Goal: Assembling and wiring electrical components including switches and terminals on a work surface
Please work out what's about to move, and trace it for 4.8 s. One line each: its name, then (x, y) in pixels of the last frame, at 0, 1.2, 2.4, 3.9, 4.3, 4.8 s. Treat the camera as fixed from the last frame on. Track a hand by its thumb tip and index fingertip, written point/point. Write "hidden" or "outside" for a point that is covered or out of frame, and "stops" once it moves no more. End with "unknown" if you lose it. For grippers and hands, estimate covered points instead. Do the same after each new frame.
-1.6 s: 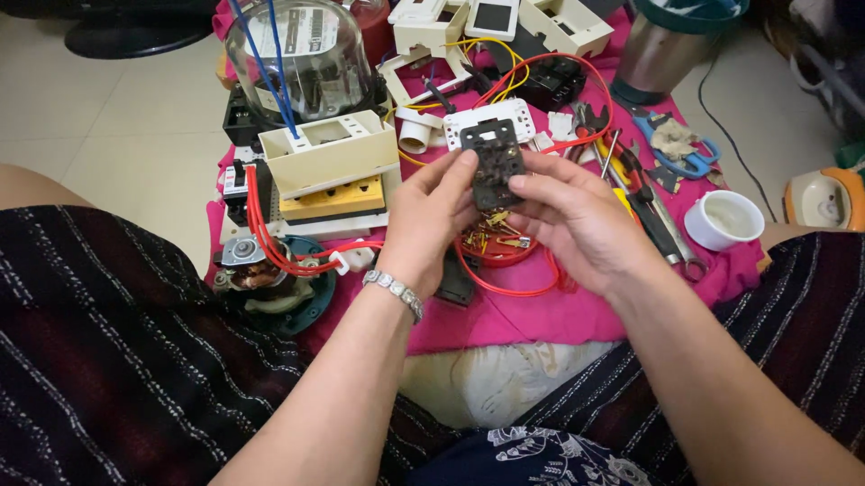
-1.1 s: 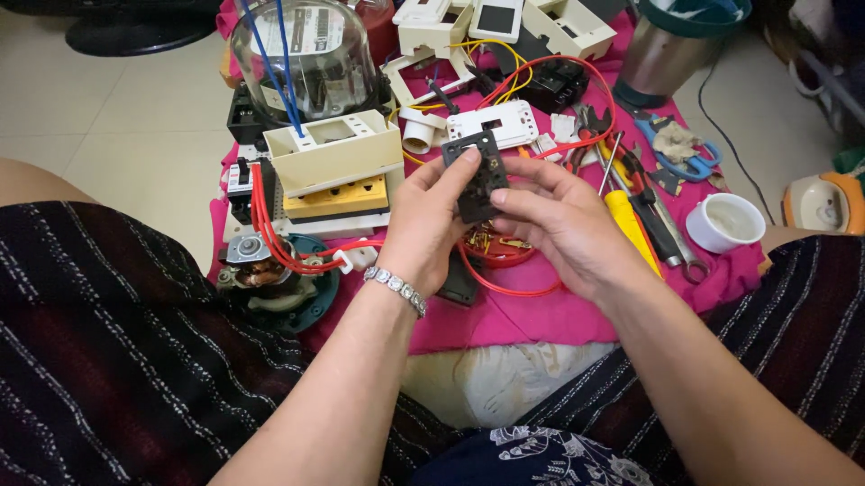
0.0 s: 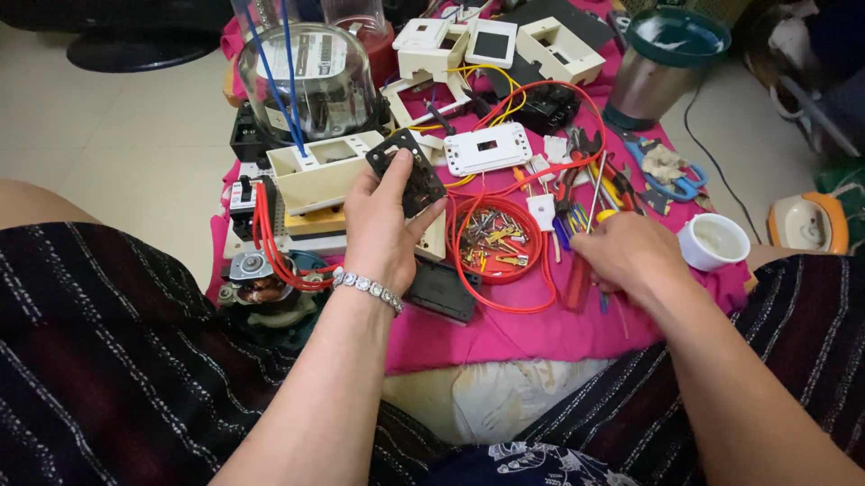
black socket module: (408, 171) (410, 155) (413, 146) (417, 157) stops
red-handled screwdriver: (588, 236) (516, 244) (524, 248) (535, 241) (539, 236) (542, 232)
left hand: (405, 150)/(400, 166) (408, 150)/(412, 143) (429, 155)/(422, 149) (432, 169)/(417, 159) (431, 169)/(408, 155) (430, 171)/(411, 162)
right hand: (576, 245)/(593, 275) (541, 279)/(523, 250) (545, 284)/(518, 248) (561, 286)/(529, 239) (569, 266)/(549, 244) (574, 275)/(559, 238)

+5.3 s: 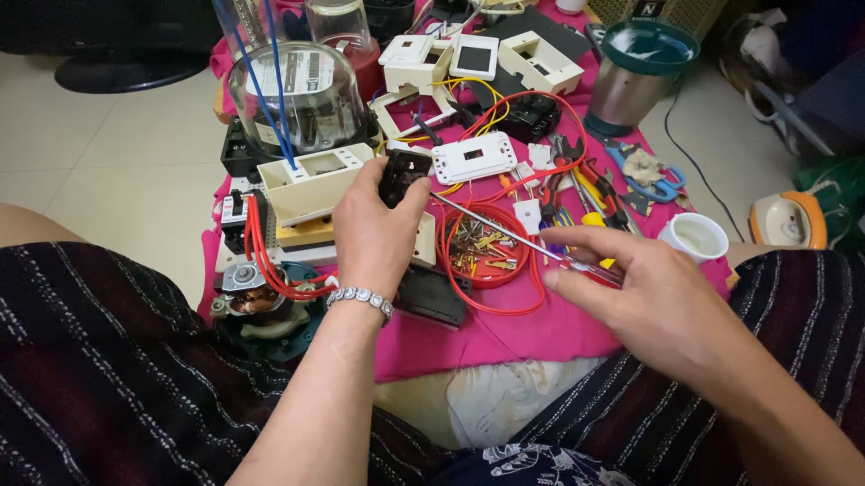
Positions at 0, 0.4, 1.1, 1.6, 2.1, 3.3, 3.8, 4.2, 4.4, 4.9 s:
red-handled screwdriver: (527, 243) (537, 239) (585, 203) (561, 215) (536, 228) (540, 234) (589, 222) (557, 219) (552, 214) (539, 202)
left hand: (421, 186)/(391, 166) (422, 200)/(401, 171) (401, 173)/(412, 169) (404, 174)/(402, 153) (421, 186)/(410, 165) (428, 196)/(417, 178) (390, 163)/(407, 164) (396, 161)/(408, 173) (384, 159)/(390, 176) (386, 148)/(389, 149)
right hand: (553, 279)/(547, 250) (577, 274)/(567, 243) (620, 233)/(604, 216) (592, 247)/(579, 224) (574, 263)/(560, 242) (569, 263)/(566, 249) (612, 245)/(620, 237) (566, 240)/(577, 220) (495, 215)/(499, 220) (459, 211)/(464, 208)

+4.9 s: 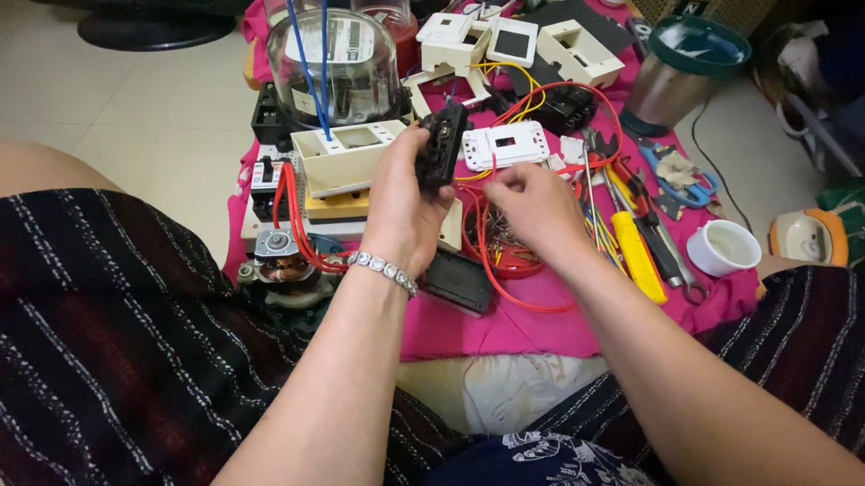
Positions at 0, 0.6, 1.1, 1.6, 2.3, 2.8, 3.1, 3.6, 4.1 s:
black socket module: (441, 147) (456, 117) (474, 139) (480, 139) (452, 139) (454, 129) (463, 118) (474, 113) (479, 116)
long red wire: (541, 309) (562, 313) (563, 311) (560, 308) (572, 332) (562, 334) (573, 318) stops
left hand: (429, 121)/(428, 124) (484, 134)/(435, 84) (499, 152)/(461, 110) (503, 159)/(452, 101) (476, 151)/(437, 119) (481, 160)/(426, 117) (480, 160)/(436, 93) (492, 158)/(443, 96) (496, 160)/(450, 96)
right hand: (489, 195)/(493, 193) (491, 182)/(482, 174) (493, 175)/(484, 173) (492, 175)/(486, 177) (538, 178)/(531, 168) (475, 231)/(483, 219) (500, 190)/(500, 183) (489, 192)/(487, 182) (485, 189)/(485, 180)

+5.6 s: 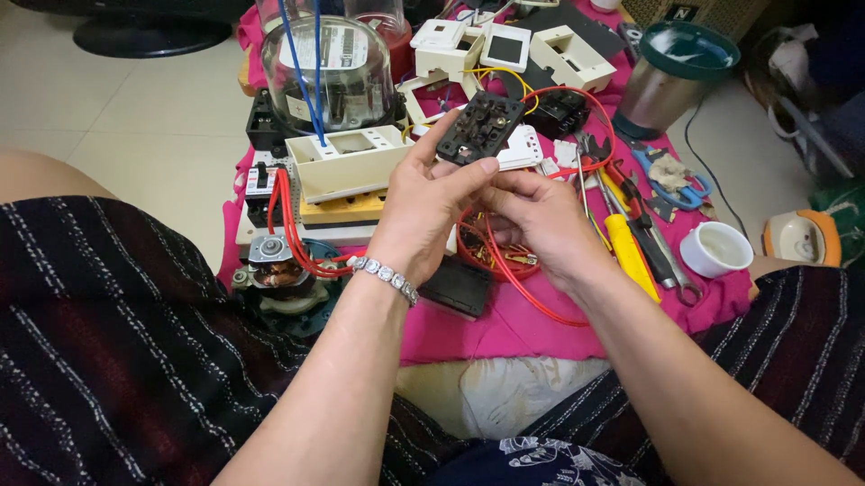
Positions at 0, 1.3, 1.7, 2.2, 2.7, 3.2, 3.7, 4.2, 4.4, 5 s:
black socket module: (480, 130) (432, 111) (441, 120) (448, 118) (464, 119) (477, 118) (480, 123) (487, 136) stops
long red wire: (568, 321) (599, 301) (631, 306) (591, 303) (586, 309) (586, 306) (587, 307) (587, 307) (585, 307) (566, 313)
left hand: (494, 167)/(451, 117) (449, 146)/(400, 110) (453, 157)/(415, 108) (450, 152)/(422, 108) (474, 165)/(439, 101) (485, 168)/(450, 98) (481, 166)/(456, 107) (488, 176)/(467, 118) (480, 169)/(466, 120) (477, 165)/(461, 122)
right hand: (482, 193)/(480, 181) (602, 123)/(598, 115) (630, 129)/(613, 117) (518, 176)/(506, 167) (506, 194)/(495, 185) (510, 188)/(496, 180) (509, 185)/(492, 172) (508, 179)/(491, 177) (509, 184)/(498, 181) (504, 188)/(489, 178)

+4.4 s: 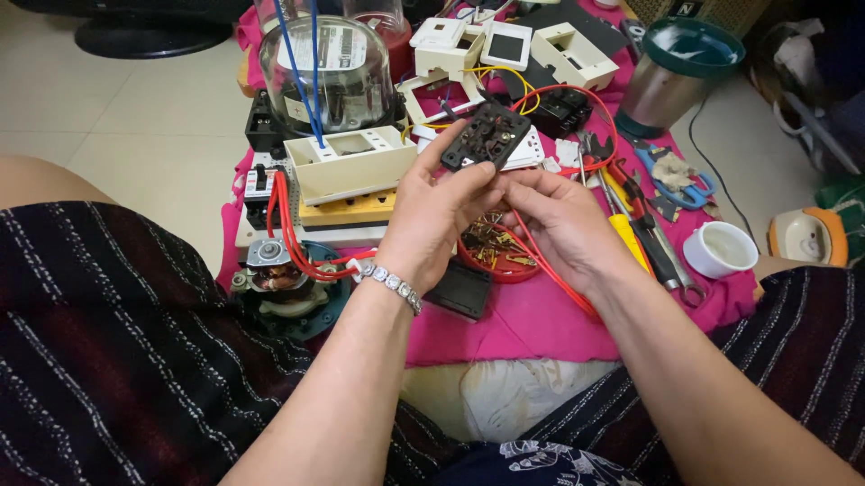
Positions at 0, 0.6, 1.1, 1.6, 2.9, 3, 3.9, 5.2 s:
black socket module: (487, 138) (487, 135) (476, 140) (474, 137) (485, 146) (483, 144) (477, 147) (482, 155)
long red wire: (588, 311) (569, 317) (574, 318) (553, 314) (573, 325) (573, 324) (570, 319) (574, 325)
left hand: (481, 173)/(468, 123) (479, 168)/(463, 124) (479, 168)/(447, 130) (485, 172)/(461, 114) (493, 178)/(462, 143) (488, 175)/(456, 140) (517, 181)/(479, 156) (496, 151)/(482, 149)
right hand: (511, 187)/(501, 184) (506, 191)/(492, 181) (496, 187)/(489, 180) (521, 153)/(525, 127) (527, 141)/(524, 137) (525, 140)/(523, 136) (524, 135)/(523, 132) (523, 132)/(523, 126)

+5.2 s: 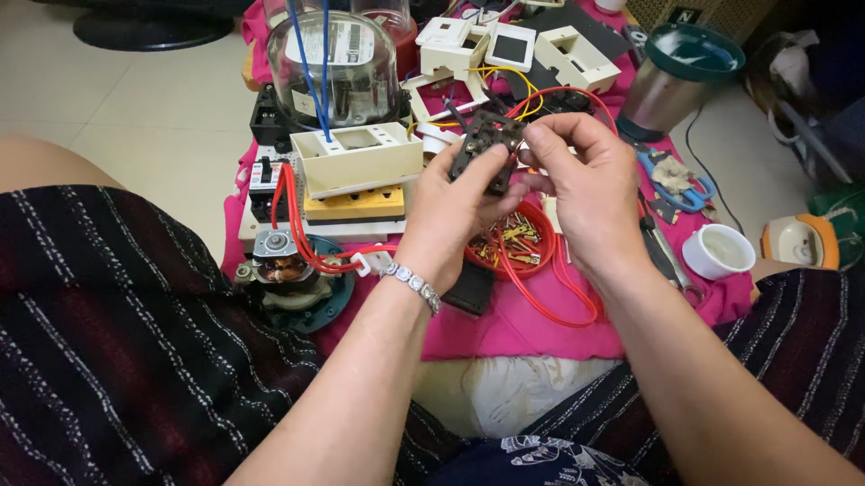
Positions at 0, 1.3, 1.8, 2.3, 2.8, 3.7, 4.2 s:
black socket module: (488, 151) (481, 161) (484, 163) (487, 161) (486, 164) (471, 138) (492, 160)
long red wire: (577, 324) (570, 321) (568, 325) (570, 326) (570, 328) (540, 310) (563, 327)
left hand: (503, 147)/(487, 145) (495, 160)/(485, 168) (497, 163)/(486, 169) (501, 158)/(491, 166) (499, 157)/(489, 167) (484, 154)/(460, 138) (497, 130)/(494, 159)
right hand: (530, 129)/(531, 124) (530, 138)/(529, 140) (522, 137)/(520, 138) (520, 143)/(520, 145) (526, 140)/(522, 147) (517, 153)/(516, 154) (529, 146)/(526, 146)

